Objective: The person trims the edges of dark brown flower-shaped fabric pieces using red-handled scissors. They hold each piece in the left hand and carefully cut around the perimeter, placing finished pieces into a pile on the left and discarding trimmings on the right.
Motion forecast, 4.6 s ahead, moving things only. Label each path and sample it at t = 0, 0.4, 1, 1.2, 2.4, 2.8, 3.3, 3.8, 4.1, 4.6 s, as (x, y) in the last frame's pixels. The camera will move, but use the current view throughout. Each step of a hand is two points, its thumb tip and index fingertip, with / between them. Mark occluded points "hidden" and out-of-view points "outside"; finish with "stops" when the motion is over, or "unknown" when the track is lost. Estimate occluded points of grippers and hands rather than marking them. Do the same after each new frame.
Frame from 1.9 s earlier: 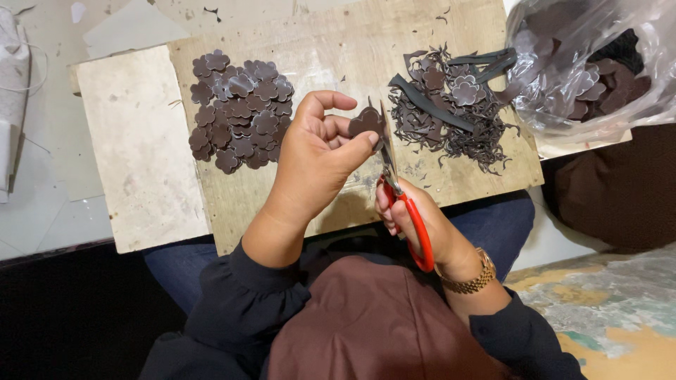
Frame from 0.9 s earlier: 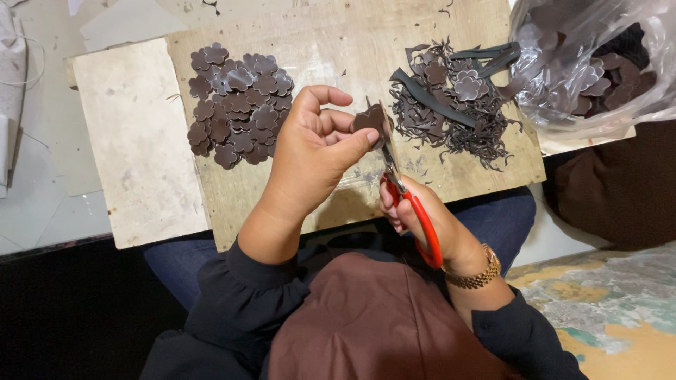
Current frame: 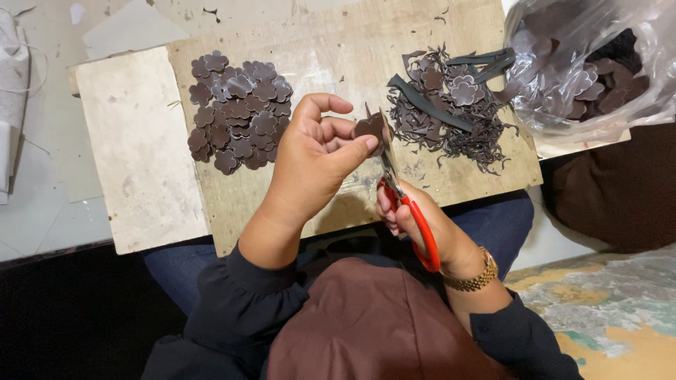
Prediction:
dark brown flower-shaped fabric piece: (371, 132) (370, 131) (373, 140) (373, 137) (370, 140) (374, 140) (378, 149) (386, 148) stops
left hand: (368, 140)/(348, 108) (368, 139)/(348, 109) (376, 150)/(364, 118) (376, 142)/(363, 113) (374, 149)/(359, 117) (375, 147)/(363, 124) (377, 147)/(372, 140) (385, 146)/(373, 146) (387, 144)/(375, 148) (383, 140)/(374, 141)
right hand: (403, 209)/(384, 211) (403, 212)/(384, 211) (408, 220)/(368, 194) (410, 220)/(368, 193) (405, 223)/(377, 195) (408, 221)/(373, 198) (416, 219)/(371, 190) (399, 212)/(368, 173) (398, 204)/(370, 187) (402, 199)/(382, 200)

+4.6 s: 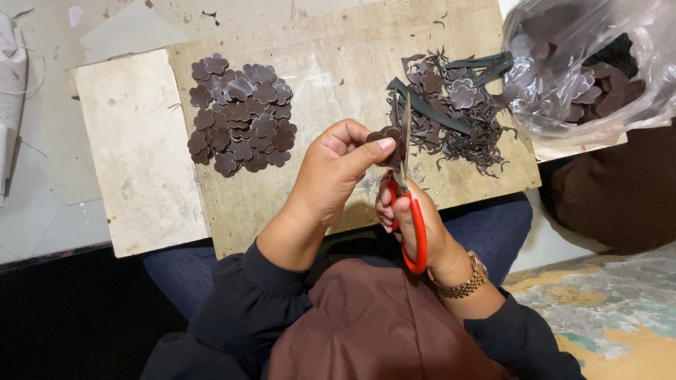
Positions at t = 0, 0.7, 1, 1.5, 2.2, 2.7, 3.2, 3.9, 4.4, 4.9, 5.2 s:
red-handled scissors: (402, 185) (399, 185) (396, 185) stops
dark brown flower-shaped fabric piece: (387, 146) (375, 142) (368, 139) (363, 140) (360, 140) (360, 137) (359, 136) (362, 127) (371, 130) stops
left hand: (383, 143)/(374, 144) (374, 137)/(366, 138) (367, 134)/(361, 134) (367, 137)/(360, 134) (368, 138)/(360, 134) (367, 141)/(355, 121) (364, 141)/(352, 117) (364, 135)/(361, 136) (372, 140)/(369, 140) (370, 138)/(364, 134) (365, 134)/(355, 125)
right hand: (402, 201)/(383, 202) (400, 203)/(388, 210) (398, 205)/(387, 213) (391, 206)/(382, 213) (396, 207)/(389, 218) (396, 211)/(385, 215) (389, 205)/(385, 214) (393, 205)/(385, 214) (399, 201)/(383, 208) (401, 208)/(387, 212) (400, 208)/(389, 213)

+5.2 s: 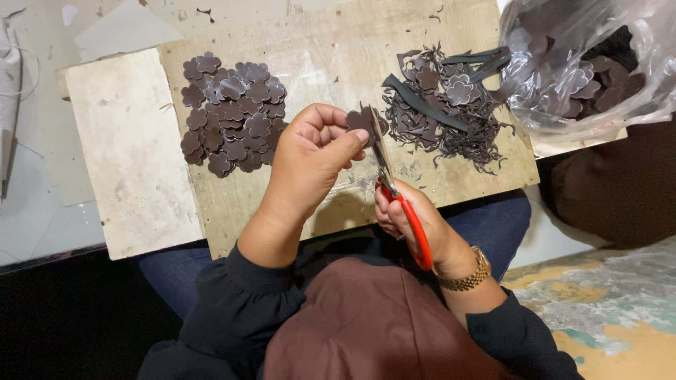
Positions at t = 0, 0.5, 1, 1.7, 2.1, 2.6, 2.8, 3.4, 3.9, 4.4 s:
red-handled scissors: (389, 185) (386, 186) (387, 186) (391, 169) (388, 177) (384, 197) (384, 197) (396, 173) (399, 154) (408, 153)
dark brown flower-shaped fabric piece: (365, 125) (369, 129) (370, 129) (327, 137) (339, 152) (337, 158) (341, 164) (350, 143) (352, 129) (356, 124)
left hand: (359, 133)/(350, 124) (367, 141)/(354, 125) (366, 137)/(355, 125) (325, 141)/(317, 140) (336, 157)/(330, 150) (337, 162)/(326, 148) (342, 167)/(333, 150) (351, 147)/(346, 131) (354, 131)/(354, 116) (358, 124)/(351, 115)
right hand: (396, 207)/(385, 213) (389, 206)/(378, 212) (392, 204)/(380, 210) (395, 186)/(375, 192) (386, 195)/(375, 202) (368, 214)/(371, 215) (363, 212)/(368, 217) (373, 190)/(377, 196) (372, 168)/(379, 176) (382, 167)/(388, 177)

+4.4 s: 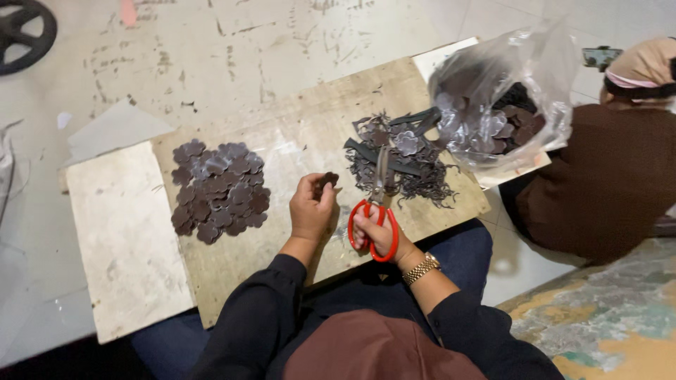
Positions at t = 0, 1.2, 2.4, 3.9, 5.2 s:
red-handled scissors: (377, 201) (370, 193) (357, 224) (354, 233) (359, 226)
dark brown flower-shaped fabric piece: (327, 182) (318, 157) (331, 178) (328, 200) (335, 197)
left hand: (329, 182)/(323, 175) (315, 162)/(312, 158) (327, 187)/(320, 186) (327, 206)/(319, 205) (333, 200)/(330, 205)
right hand: (356, 216)/(363, 224) (354, 218)/(351, 212) (352, 256)/(339, 237) (372, 265)/(335, 238) (361, 244)/(348, 247)

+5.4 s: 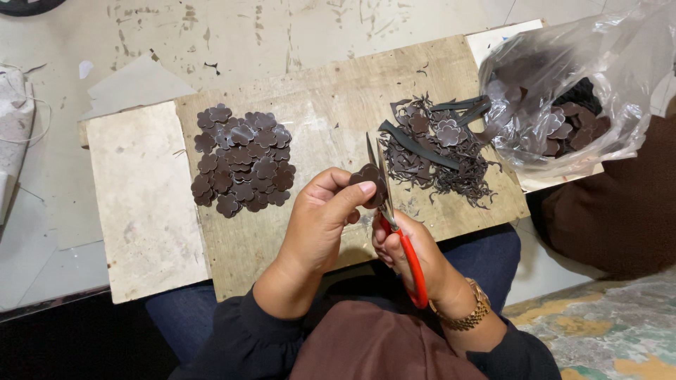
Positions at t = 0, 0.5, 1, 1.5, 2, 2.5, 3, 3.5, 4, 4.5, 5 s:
dark brown flower-shaped fabric piece: (367, 185) (363, 182) (356, 182) (359, 185) (356, 186) (352, 182) (351, 184) (348, 179) (352, 182) (351, 181) (349, 177)
left hand: (364, 185)/(361, 190) (356, 180)/(354, 186) (352, 178)/(350, 184) (357, 183)/(354, 190) (355, 184)/(352, 188) (354, 181)/(350, 185) (355, 184)/(349, 187) (352, 181)/(347, 178) (357, 188)/(352, 183) (355, 185)/(348, 180) (350, 183)/(339, 163)

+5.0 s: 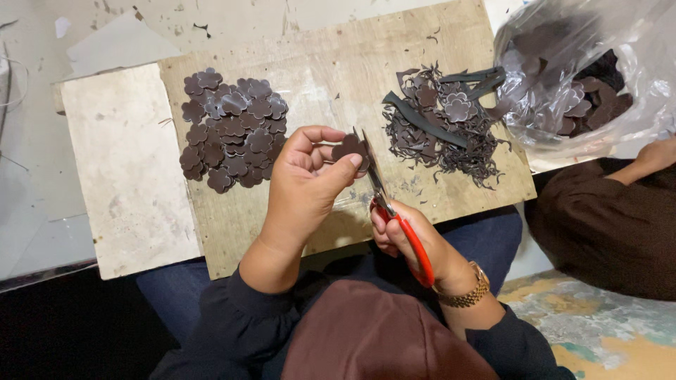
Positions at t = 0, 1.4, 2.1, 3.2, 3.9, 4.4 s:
dark brown flower-shaped fabric piece: (351, 153) (354, 161) (360, 164) (368, 169) stops
left hand: (351, 160)/(339, 138) (356, 169)/(339, 144) (362, 171)/(346, 149) (364, 168)/(365, 168) (365, 168)/(361, 171) (361, 165)/(357, 167)
right hand: (392, 223)/(382, 232) (393, 230)/(376, 232) (395, 232)/(371, 229) (406, 229)/(360, 197) (392, 217)/(372, 223) (390, 223)/(376, 229)

